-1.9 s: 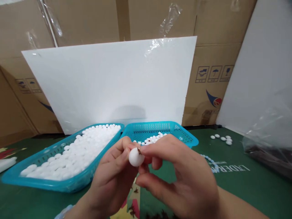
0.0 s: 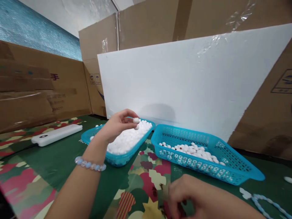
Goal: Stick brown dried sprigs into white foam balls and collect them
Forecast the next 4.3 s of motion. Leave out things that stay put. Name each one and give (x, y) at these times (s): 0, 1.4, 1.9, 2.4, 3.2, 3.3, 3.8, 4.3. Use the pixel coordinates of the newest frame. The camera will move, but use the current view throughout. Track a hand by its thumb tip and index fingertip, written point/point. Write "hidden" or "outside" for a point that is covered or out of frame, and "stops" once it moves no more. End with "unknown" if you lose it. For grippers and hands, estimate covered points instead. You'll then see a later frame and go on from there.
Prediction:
white foam ball: (136, 120) (141, 177) (141, 175) hidden hidden hidden hidden hidden
white foam ball: hidden hidden hidden hidden hidden hidden (168, 137) (188, 150)
left hand: (138, 125)/(137, 120) (149, 171)/(156, 164) (148, 176)/(147, 172) (134, 133)/(135, 130) (126, 127)/(125, 122) (123, 126)/(121, 122) (172, 142)/(170, 119) (185, 155)/(186, 138)
right hand: outside (183, 177)/(169, 182) (176, 188)/(157, 187) unknown

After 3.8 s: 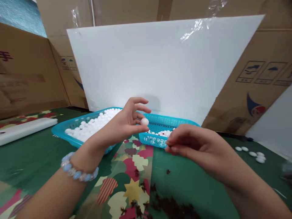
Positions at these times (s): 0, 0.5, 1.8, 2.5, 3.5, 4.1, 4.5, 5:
white foam ball: (145, 122) (160, 131) (165, 139) (170, 141) (171, 132) (169, 128) (161, 119) (171, 125)
brown star-shaped sprig: hidden (169, 137) (176, 142) hidden hidden hidden hidden (183, 132)
left hand: (148, 127)/(147, 104) (158, 136)/(159, 120) (167, 145)/(170, 142) (172, 149)/(173, 150) (172, 132)/(179, 128) (168, 126)/(170, 122) (162, 118)/(162, 114) (173, 123)/(173, 120)
right hand: (172, 145)/(169, 150) (171, 138)/(180, 127) (172, 139)/(184, 134) (177, 136)/(192, 147) (181, 134)/(177, 136) (179, 135)/(171, 140) (182, 126)/(180, 129) (182, 132)/(192, 123)

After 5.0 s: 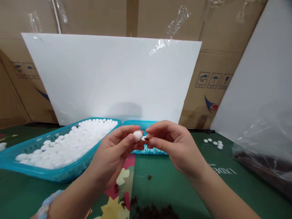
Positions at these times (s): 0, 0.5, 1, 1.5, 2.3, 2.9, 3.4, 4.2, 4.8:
white foam ball: (138, 136) (141, 145) (142, 147) (143, 149) (143, 149) (141, 147) (140, 144) (142, 149) (144, 153)
brown star-shaped sprig: (147, 141) (148, 147) (150, 150) (150, 153) (148, 149) (146, 149) (150, 146) (151, 152) (151, 155)
left hand: (139, 134)/(140, 130) (142, 143)/(146, 137) (143, 145)/(148, 139) (145, 149)/(146, 142) (144, 151)/(145, 149) (144, 148)/(142, 144) (143, 142)/(141, 136) (146, 147)/(145, 141) (147, 153)/(144, 148)
right hand: (149, 141)/(151, 133) (150, 148)/(154, 139) (150, 154)/(153, 143) (149, 154)/(152, 143) (148, 145)/(159, 152) (149, 144)/(155, 153) (151, 147)/(155, 143) (153, 152)/(157, 145) (153, 153)/(160, 147)

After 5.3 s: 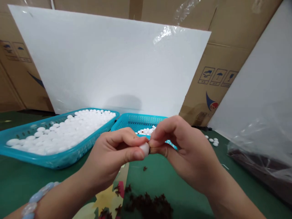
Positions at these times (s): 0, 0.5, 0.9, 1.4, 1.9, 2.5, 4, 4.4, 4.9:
white foam ball: (144, 149) (143, 146) (137, 139) (121, 122) (134, 132) (138, 136) (141, 143) (133, 148) (132, 136)
brown star-shaped sprig: (150, 148) (146, 145) (142, 143) (144, 138) (144, 138) (146, 140) (145, 143) (151, 157) (148, 152)
left hand: (145, 151)/(143, 147) (147, 149)/(143, 146) (140, 141)/(138, 135) (122, 118)/(123, 114) (133, 130)/(138, 125) (139, 134)/(143, 129) (141, 146)/(143, 149) (134, 155)/(134, 140) (134, 141)/(136, 126)
right hand: (153, 143)/(155, 147) (148, 137)/(153, 144) (145, 139)/(147, 146) (147, 137)/(157, 131) (146, 140)/(163, 129) (148, 141)/(164, 133) (152, 139)/(158, 145) (148, 155)/(162, 158) unknown

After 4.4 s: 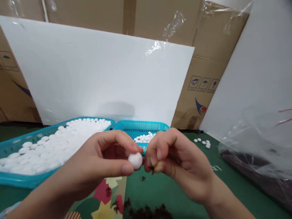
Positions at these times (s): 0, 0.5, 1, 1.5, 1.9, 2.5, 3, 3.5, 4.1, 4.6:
white foam ball: (135, 161) (133, 149) (136, 151) (138, 155) (141, 162) (141, 162) (142, 160) (145, 162) (142, 160) (142, 159)
brown star-shaped sprig: (152, 168) (149, 163) (146, 158) (147, 162) (148, 164) (146, 161) (152, 165) (153, 167) (152, 168) (151, 165)
left hand: (136, 167)/(136, 153) (136, 154)/(137, 139) (136, 158)/(136, 146) (138, 164)/(139, 151) (141, 167)/(147, 164) (143, 168)/(147, 168) (140, 167)/(142, 158) (145, 170)/(150, 167) (146, 162)/(145, 159) (142, 162)/(146, 159)
right hand: (149, 166)/(163, 168) (147, 158)/(151, 177) (147, 157)/(149, 154) (148, 157)/(150, 157) (151, 158)/(153, 157) (152, 155)/(153, 159) (157, 163)/(179, 171) (154, 167)/(162, 164) (154, 168)/(165, 162) (152, 164)/(166, 160)

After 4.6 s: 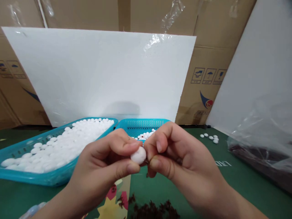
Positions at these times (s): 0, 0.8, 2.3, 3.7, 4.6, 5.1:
white foam ball: (138, 156) (141, 155) (113, 126) (110, 124) (125, 144) (126, 143)
left hand: (139, 159)/(142, 155) (138, 158)/(142, 173) (114, 129)/(111, 123) (112, 131)/(111, 120) (129, 149)/(128, 136) (128, 150)/(129, 138)
right hand: (148, 161)/(163, 156) (154, 154)/(160, 160) (146, 181)/(138, 187) (131, 150)/(126, 156) (136, 148)/(134, 163) (135, 148)/(132, 156)

